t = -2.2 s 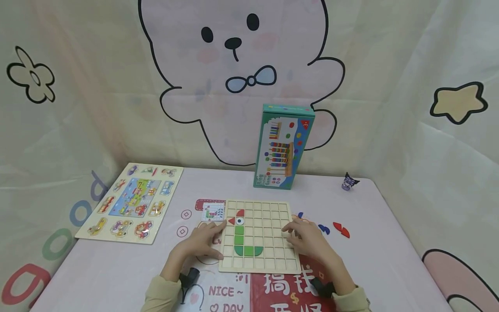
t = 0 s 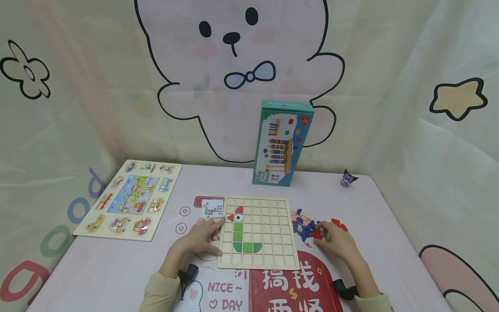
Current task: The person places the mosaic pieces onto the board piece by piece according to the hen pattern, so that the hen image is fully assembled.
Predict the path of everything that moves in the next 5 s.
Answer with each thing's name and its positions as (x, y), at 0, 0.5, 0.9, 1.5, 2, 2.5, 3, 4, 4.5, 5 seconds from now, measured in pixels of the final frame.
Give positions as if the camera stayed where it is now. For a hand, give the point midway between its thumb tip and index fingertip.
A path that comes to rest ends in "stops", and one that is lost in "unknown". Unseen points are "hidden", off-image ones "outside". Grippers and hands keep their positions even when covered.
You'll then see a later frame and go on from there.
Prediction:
red triangle mosaic piece: hidden (322, 240) (322, 240) (323, 240) (313, 239) (297, 240) (278, 242) (254, 253) (249, 255) (249, 257)
right hand: (319, 237) (321, 240) (321, 240) (322, 241) (312, 241) (296, 242) (278, 244) (254, 256) (248, 259) (254, 259)

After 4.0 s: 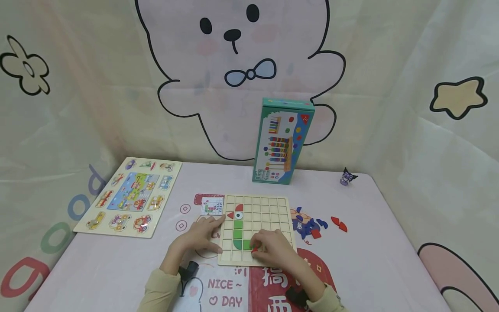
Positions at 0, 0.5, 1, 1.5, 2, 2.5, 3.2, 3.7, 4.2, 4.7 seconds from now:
right hand: (254, 253) (248, 256) (253, 256) (252, 259) (254, 259) (270, 251) (302, 237) (323, 228) (337, 223) (340, 223)

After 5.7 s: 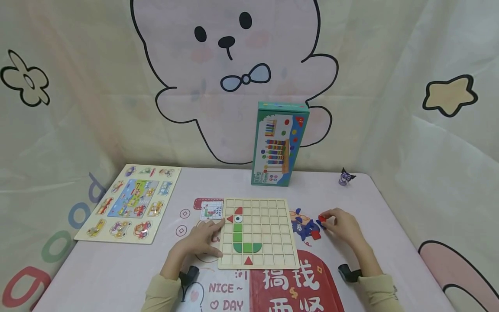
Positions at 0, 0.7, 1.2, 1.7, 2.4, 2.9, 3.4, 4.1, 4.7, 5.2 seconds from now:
red quarter-circle mosaic piece: (322, 218) (297, 221) (281, 226) (267, 229) (253, 234) (248, 236) stops
right hand: (326, 221) (299, 223) (283, 229) (268, 231) (253, 237) (248, 239) (249, 239) (274, 232) (301, 230) (315, 234)

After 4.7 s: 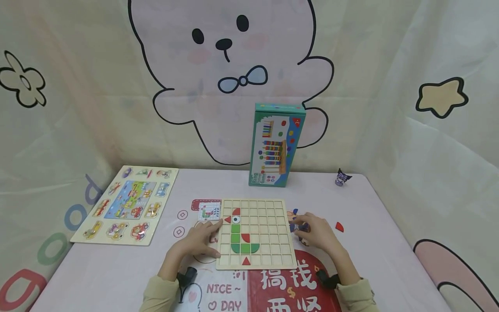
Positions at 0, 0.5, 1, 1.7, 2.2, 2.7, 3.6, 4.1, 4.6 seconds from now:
red square mosaic piece: (313, 235) (313, 235) (313, 235) (312, 238) (305, 234) (294, 232) (267, 234) (257, 236) (255, 237)
right hand: (298, 230) (312, 234) (317, 239) (316, 240) (308, 238) (297, 236) (270, 237) (259, 238) (256, 238)

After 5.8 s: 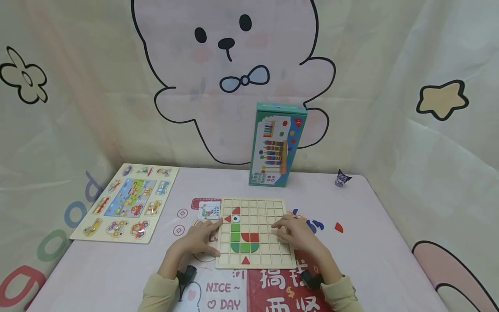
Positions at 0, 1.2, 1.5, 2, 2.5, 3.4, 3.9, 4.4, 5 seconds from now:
red quarter-circle mosaic piece: (338, 228) (338, 228) (338, 228) (339, 228) (338, 228) (325, 227) (311, 228) (297, 227) (281, 231)
right hand: (278, 232) (330, 230) (336, 230) (342, 230) (341, 229) (327, 231) (313, 230) (299, 231) (283, 233)

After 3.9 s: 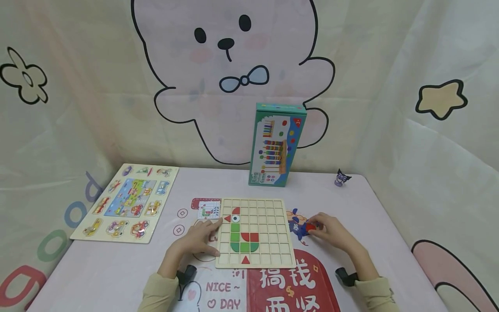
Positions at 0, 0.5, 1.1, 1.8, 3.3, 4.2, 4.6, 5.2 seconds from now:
red quarter-circle mosaic piece: (310, 227) (297, 227) (281, 230) (267, 235) (263, 237) stops
right hand: (312, 230) (298, 231) (282, 232) (267, 238) (279, 229) (301, 214) stops

